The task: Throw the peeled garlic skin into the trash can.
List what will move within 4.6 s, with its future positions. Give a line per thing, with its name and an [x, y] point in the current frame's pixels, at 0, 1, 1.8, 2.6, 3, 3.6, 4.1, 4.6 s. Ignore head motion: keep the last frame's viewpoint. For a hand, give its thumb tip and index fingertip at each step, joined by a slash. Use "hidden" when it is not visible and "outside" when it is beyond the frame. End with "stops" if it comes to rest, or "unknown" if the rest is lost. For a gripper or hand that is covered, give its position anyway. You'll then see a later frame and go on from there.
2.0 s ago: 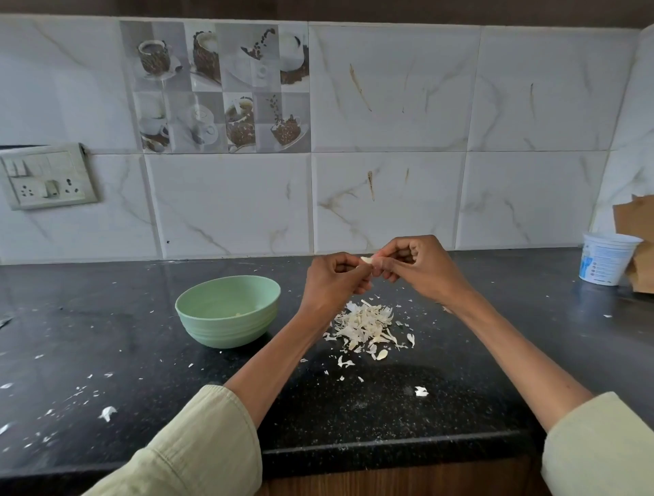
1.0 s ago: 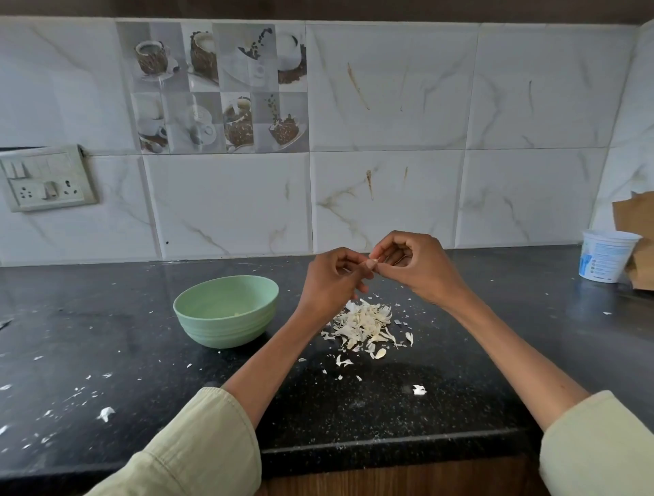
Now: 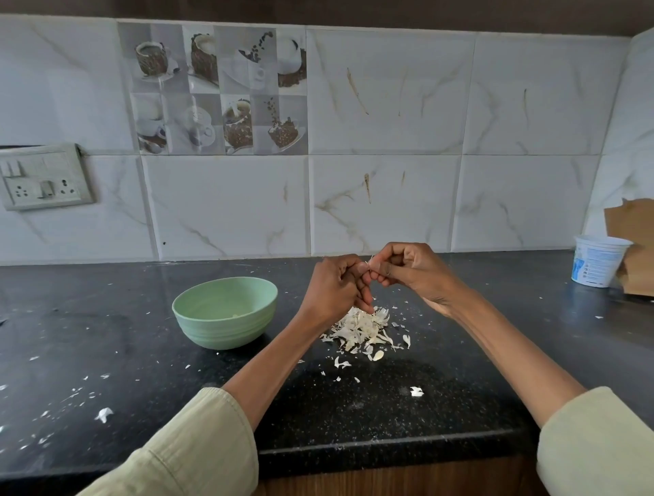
left hand: [358, 270]/[366, 286] [356, 269]/[363, 288] [355, 255]/[356, 283] [358, 254]/[358, 282] [353, 252]/[355, 283] [348, 260]/[354, 284] [351, 260]/[354, 283] [352, 258]/[351, 279]

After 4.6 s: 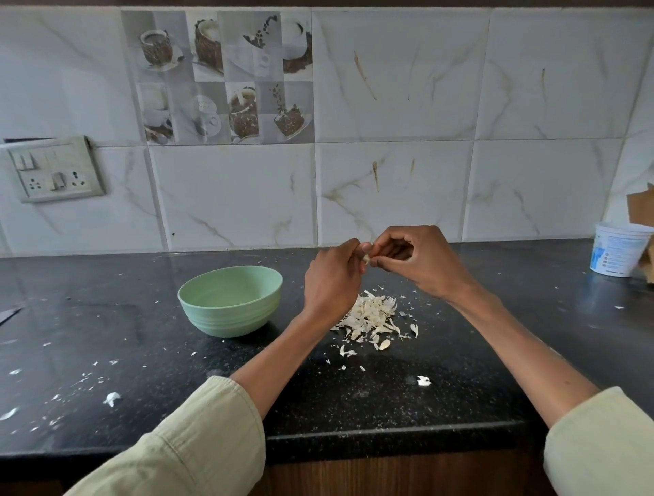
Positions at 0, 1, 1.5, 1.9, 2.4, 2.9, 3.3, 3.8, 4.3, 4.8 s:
small pale garlic clove: [366, 258] [374, 245] [366, 254] [368, 255] [363, 258] [366, 259] [366, 261] [366, 250] [368, 255] [366, 256]
left hand: [358, 246]/[357, 268] [363, 241]/[369, 261] [359, 247]/[364, 272] [358, 243]/[360, 269] [357, 248]/[360, 277] [360, 243]/[357, 277] [359, 249]/[363, 279] [357, 243]/[366, 268] stops
right hand: [371, 265]/[373, 256] [378, 247]/[378, 245] [369, 256]/[372, 255] [371, 251]/[371, 254] [366, 262]/[369, 256] [368, 264]/[372, 259] [369, 264]/[370, 261] [379, 264]/[383, 262] [370, 256]/[377, 249] [367, 260]/[368, 252]

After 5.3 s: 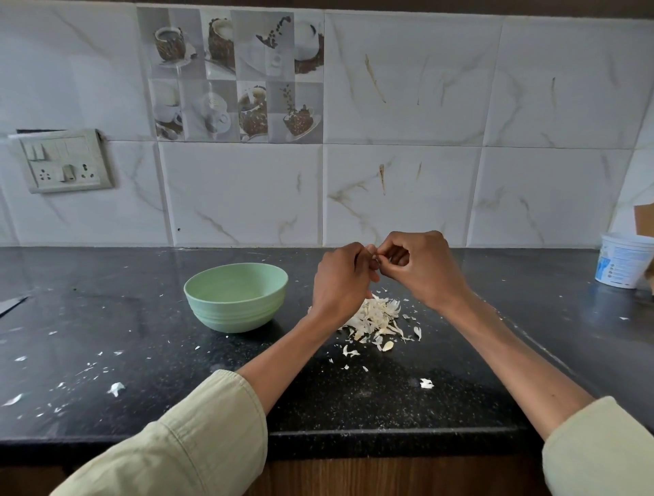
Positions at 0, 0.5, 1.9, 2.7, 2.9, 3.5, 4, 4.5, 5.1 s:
small pale garlic clove: [375, 257] [380, 258] [373, 254] [381, 253] [382, 249] [383, 250] [385, 256] [385, 253] [387, 250]
left hand: [366, 246]/[373, 268] [371, 251]/[375, 271] [363, 256]/[366, 262] [370, 252]/[373, 267] [369, 249]/[374, 264] [369, 250]/[375, 255] [386, 257]/[384, 251] [389, 254]/[381, 248] [382, 245]/[376, 255]
right hand: [376, 261]/[378, 256] [373, 261]/[385, 259] [372, 256]/[377, 259] [385, 248]/[384, 267] [387, 245]/[385, 263] [388, 245]/[391, 265] [386, 247]/[389, 269] [390, 244]/[391, 269] [387, 246]/[383, 265]

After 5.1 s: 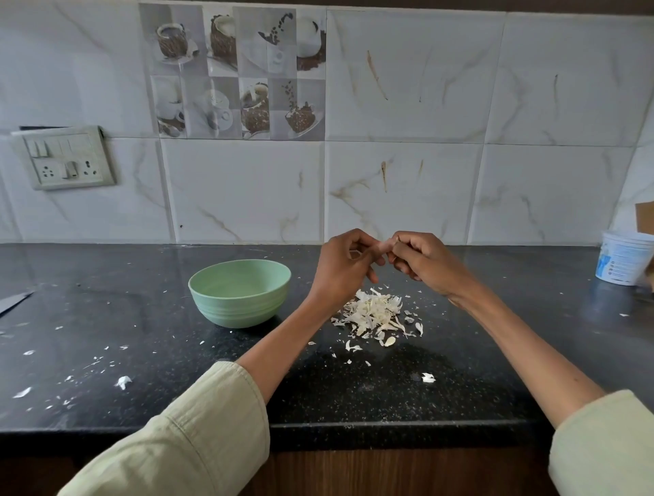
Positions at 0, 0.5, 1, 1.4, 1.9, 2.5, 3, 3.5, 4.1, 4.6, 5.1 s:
small pale garlic clove: [389, 246] [383, 249] [375, 247] [375, 245] [377, 245] [381, 242] [381, 248] [376, 246] [388, 240] [383, 250] [388, 258]
left hand: [384, 242]/[378, 252] [377, 240]/[380, 262] [371, 238]/[374, 265] [370, 236]/[374, 261] [372, 236]/[377, 260] [375, 241]/[384, 259] [376, 240]/[373, 259] [373, 235]/[369, 256] [383, 245]/[381, 249] [382, 253]/[377, 257] [378, 261]/[377, 259]
right hand: [389, 243]/[385, 261] [385, 243]/[393, 261] [376, 253]/[380, 253] [380, 248]/[380, 249] [382, 248]/[380, 246] [385, 240]/[382, 243] [382, 245]/[388, 262] [381, 241]/[385, 266] [394, 235]/[405, 258] [387, 242]/[399, 269] [390, 251]/[409, 267]

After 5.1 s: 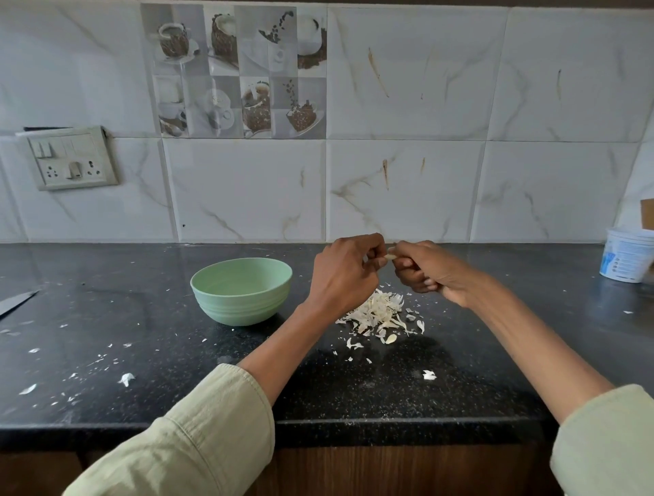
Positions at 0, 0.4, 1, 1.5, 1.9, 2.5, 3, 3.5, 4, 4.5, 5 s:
small pale garlic clove: [389, 256] [386, 254] [379, 246] [379, 249] [386, 246] [385, 246] [386, 247] [383, 250] [396, 243] [387, 253] [390, 247]
left hand: [379, 259]/[378, 257] [386, 240]/[382, 263] [376, 234]/[378, 254] [372, 244]/[378, 259] [373, 251]/[374, 244] [377, 248]/[374, 252] [382, 249]/[376, 251] [370, 256]/[374, 254] [370, 265]/[375, 266] [363, 271]/[380, 276] [368, 272]/[375, 271]
right hand: [392, 248]/[410, 265] [385, 246]/[400, 269] [384, 242]/[388, 267] [381, 248]/[380, 262] [387, 248]/[384, 247] [381, 252]/[383, 248] [379, 253]/[383, 250] [387, 247]/[378, 253] [402, 239]/[391, 245] [390, 251]/[382, 254] [388, 257]/[389, 246]

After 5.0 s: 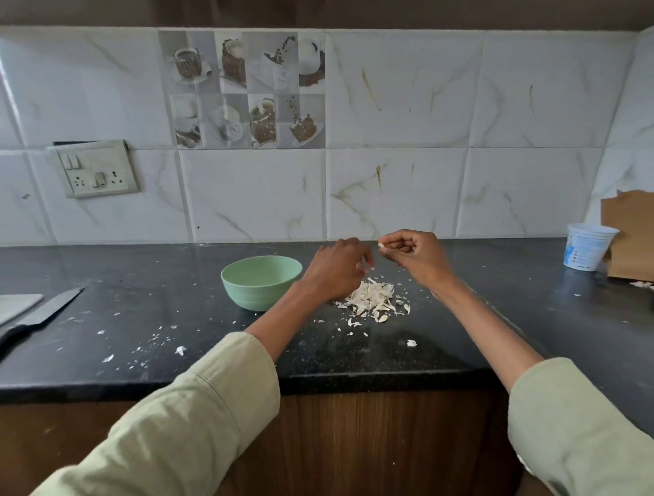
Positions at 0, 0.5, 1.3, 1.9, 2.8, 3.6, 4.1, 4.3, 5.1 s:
small pale garlic clove: [381, 245] [293, 248] hidden hidden hidden hidden hidden hidden hidden
garlic clove with papery skin: [382, 318] [382, 318] [382, 318] [382, 318] [389, 314] [381, 261] [377, 275] [376, 275] [370, 268]
left hand: [363, 266]/[370, 265] [256, 263]/[274, 263] [362, 247]/[361, 267] [357, 256]/[357, 275] [388, 300]/[384, 281] [372, 282]/[372, 286] [357, 261]/[366, 271] [357, 262]/[362, 270] [370, 271]/[367, 271]
right hand: [380, 254]/[381, 244] [295, 251]/[292, 247] [393, 309]/[384, 301] [385, 305]/[383, 299] [390, 313]/[390, 308] [384, 261]/[382, 262] [378, 274]/[381, 273] [375, 277]/[381, 275] [374, 265]/[375, 265]

